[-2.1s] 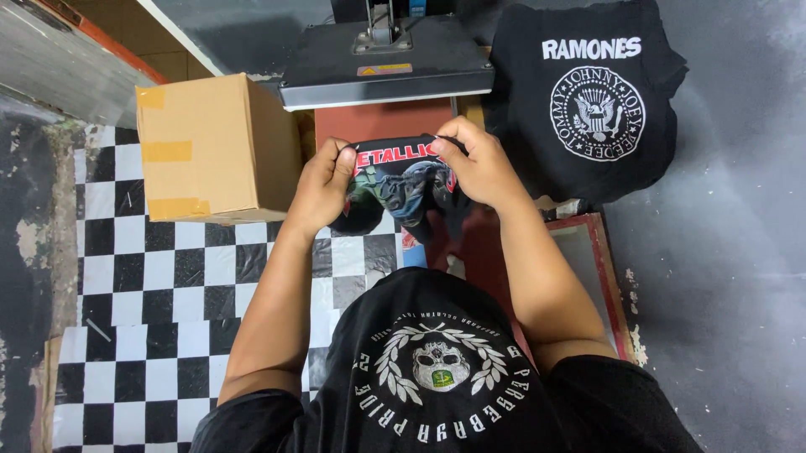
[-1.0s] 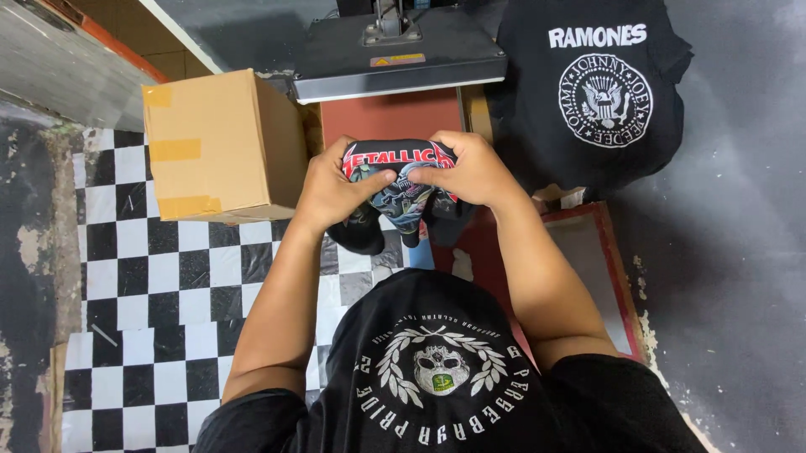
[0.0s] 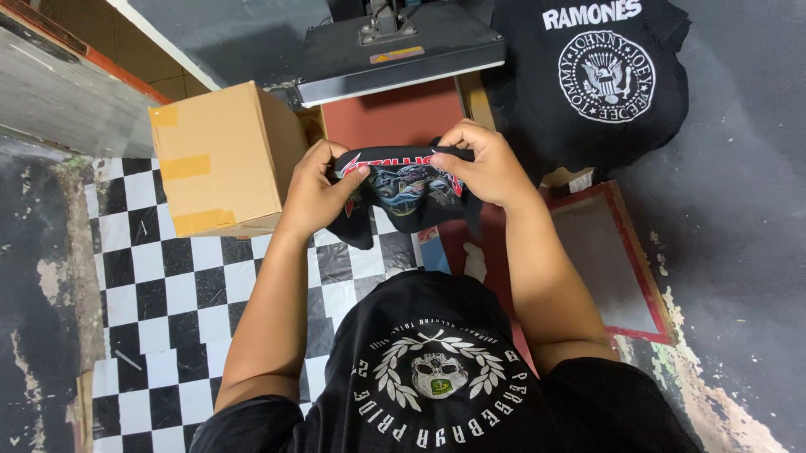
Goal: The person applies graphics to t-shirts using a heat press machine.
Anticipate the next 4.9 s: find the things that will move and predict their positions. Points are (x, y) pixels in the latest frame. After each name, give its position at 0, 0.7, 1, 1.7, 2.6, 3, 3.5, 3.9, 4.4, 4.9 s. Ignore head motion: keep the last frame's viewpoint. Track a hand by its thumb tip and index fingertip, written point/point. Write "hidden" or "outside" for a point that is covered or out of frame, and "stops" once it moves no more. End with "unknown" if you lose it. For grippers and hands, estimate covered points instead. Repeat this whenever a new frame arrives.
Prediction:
black Metallica t-shirt: (403, 189) (441, 173) (446, 175) (440, 174) (436, 185) (432, 185) (425, 179) (427, 166) (429, 174) (434, 164)
left hand: (363, 168)/(349, 164) (392, 143)/(390, 147) (394, 140)/(390, 146) (409, 138)/(396, 143) (422, 152)/(409, 150) (404, 145)/(397, 148) (404, 160)/(393, 144) (394, 132)/(386, 128) (417, 163)/(397, 131) (399, 158)/(390, 141)
right hand: (433, 162)/(440, 154) (475, 129)/(474, 129) (470, 140)/(478, 133) (457, 155)/(464, 147) (440, 158)/(449, 151) (454, 157)/(456, 149) (454, 165)/(462, 142) (447, 141)/(447, 133) (445, 154)/(450, 133) (462, 142)/(456, 127)

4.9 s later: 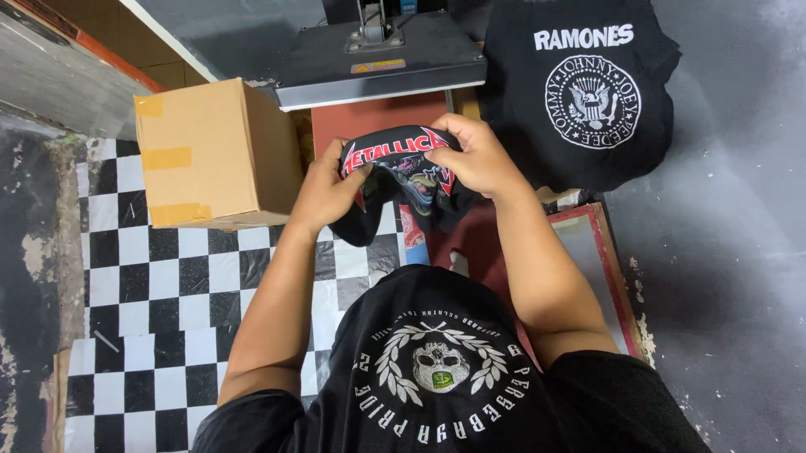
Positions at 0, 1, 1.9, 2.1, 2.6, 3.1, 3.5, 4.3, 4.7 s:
black Metallica t-shirt: (401, 176) (366, 191) (433, 186) (442, 185) (437, 176) (436, 170) (411, 176) (392, 191) (413, 178)
left hand: (367, 167)/(360, 150) (338, 144)/(356, 121) (411, 172)/(393, 162) (409, 165)/(406, 165) (418, 140)/(418, 145) (398, 125)/(395, 133) (380, 134)/(370, 134) (380, 162)/(368, 145) (383, 152)/(368, 138)
right hand: (428, 157)/(423, 142) (399, 183)/(404, 173) (434, 142)/(428, 145) (449, 137)/(441, 136) (458, 137)/(466, 133) (455, 128)/(457, 124) (434, 158)/(442, 147) (416, 179)/(424, 171) (437, 148)/(442, 148)

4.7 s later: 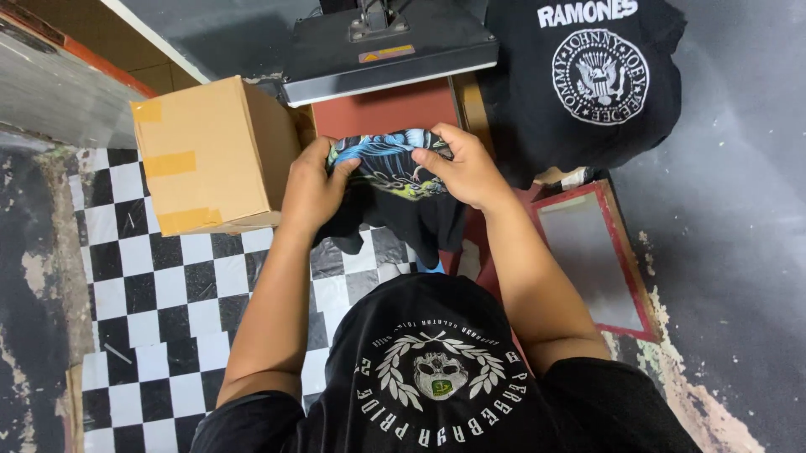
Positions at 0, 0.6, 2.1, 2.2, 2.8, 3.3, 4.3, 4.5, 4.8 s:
black Metallica t-shirt: (393, 186) (427, 165) (386, 186) (383, 188) (386, 197) (401, 180) (410, 171) (406, 166) (392, 176)
left hand: (359, 162)/(343, 148) (374, 141)/(373, 147) (357, 171)/(342, 158) (354, 171)/(346, 164) (364, 171)/(357, 167) (378, 152)/(371, 144) (386, 156)/(393, 137) (382, 167)/(387, 146) (363, 180)/(364, 155)
right hand: (414, 154)/(420, 153) (464, 119)/(461, 124) (408, 149)/(411, 146) (406, 153)/(409, 150) (412, 167)/(414, 161) (425, 160)/(426, 145) (425, 181)/(425, 162) (424, 166)/(422, 137) (421, 149)/(423, 142)

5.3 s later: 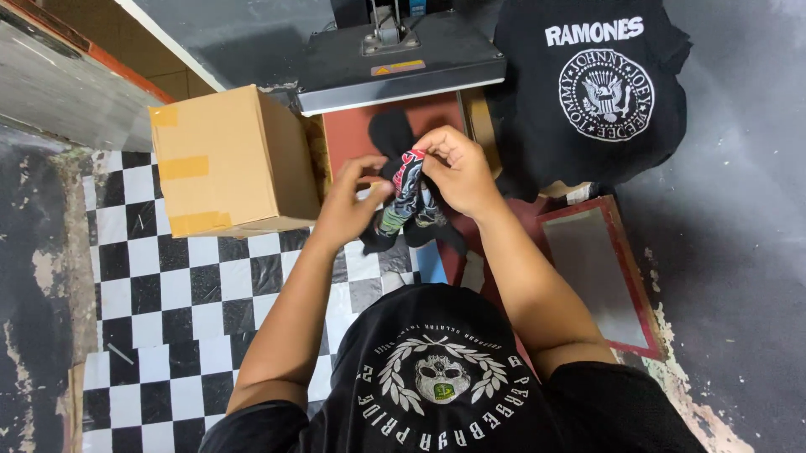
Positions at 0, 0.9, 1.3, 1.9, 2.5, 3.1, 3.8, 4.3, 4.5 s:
black Metallica t-shirt: (405, 189) (403, 204) (420, 199) (433, 198) (439, 194) (406, 199) (399, 199) (414, 196) (417, 196)
left hand: (391, 188)/(385, 169) (376, 157)/(372, 153) (414, 173)/(408, 147) (399, 157)/(396, 163) (409, 169)/(402, 167) (373, 155)/(370, 162) (385, 171)/(382, 168) (394, 187)/(390, 164) (399, 176)/(392, 152)
right hand: (420, 158)/(418, 150) (431, 184)/(434, 167) (431, 177)/(428, 166) (445, 168)/(454, 157) (447, 163)/(452, 158) (430, 183)/(442, 172) (412, 185)/(421, 166) (441, 168)/(434, 151) (440, 170)/(431, 153)

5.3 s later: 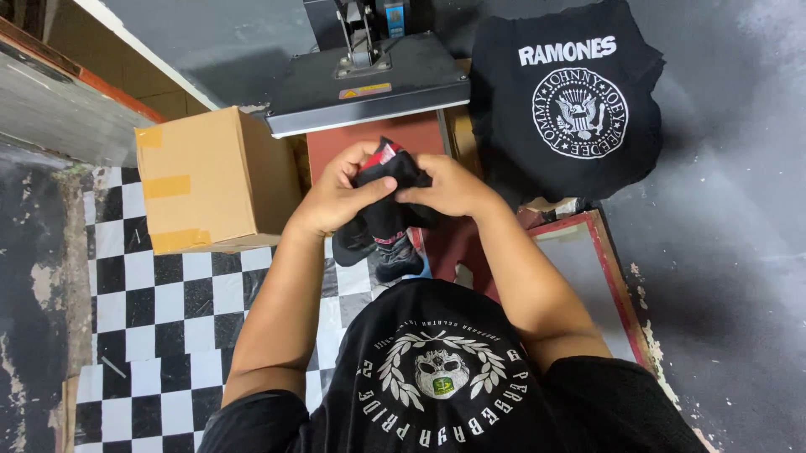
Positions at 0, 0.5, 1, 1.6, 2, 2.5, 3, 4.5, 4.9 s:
black Metallica t-shirt: (387, 208) (393, 187) (391, 187) (380, 199) (394, 195) (449, 176) stops
left hand: (391, 181)/(394, 154) (372, 176)/(372, 167) (370, 192)/(361, 168) (369, 201)/(360, 175) (369, 184)/(367, 161) (412, 183)/(408, 163) (430, 150)/(430, 126) (408, 139)/(364, 116) (423, 149)/(422, 158)
right hand: (401, 205)/(395, 165) (399, 179)/(405, 144) (411, 160)/(411, 134) (394, 181)/(394, 152) (419, 185)/(426, 164) (483, 162)/(484, 141) (484, 160)/(498, 138) (463, 146)/(455, 140) (458, 153)/(467, 149)

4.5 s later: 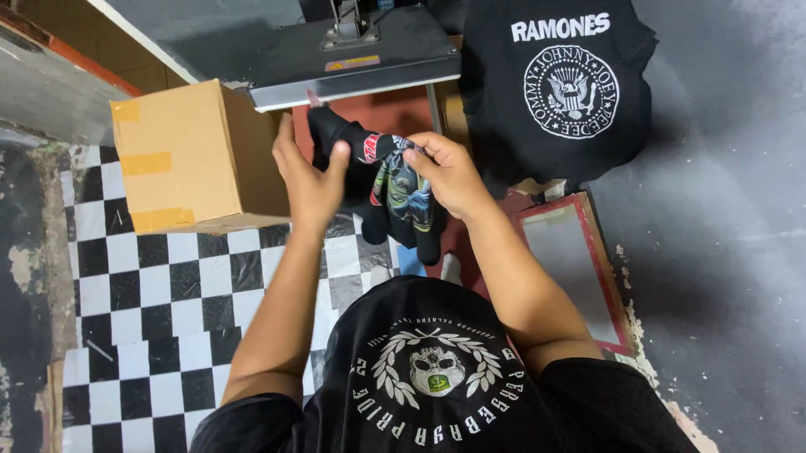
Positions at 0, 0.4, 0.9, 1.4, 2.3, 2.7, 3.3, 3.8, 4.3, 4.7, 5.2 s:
black Metallica t-shirt: (390, 176) (396, 178) (385, 206) (378, 177) (376, 193) (383, 192) (393, 204) (382, 205) (375, 204) (371, 195) (362, 218)
left hand: (349, 148)/(302, 125) (367, 157)/(368, 165) (367, 160)/(360, 159) (343, 155)/(353, 151) (356, 197)/(352, 171) (364, 178)/(357, 172) (372, 182)/(357, 179) (367, 189)/(357, 180) (354, 200)/(355, 174) (334, 161)/(343, 163) (365, 225)/(377, 197)
right hand: (406, 155)/(398, 148) (404, 161)/(413, 157) (392, 178)/(397, 171) (403, 181)/(405, 163) (394, 164)/(392, 160) (403, 172)/(402, 160) (407, 177)/(405, 163) (406, 166)/(397, 158) (409, 180)/(387, 166) (417, 196)/(393, 182) (392, 222)/(385, 194)

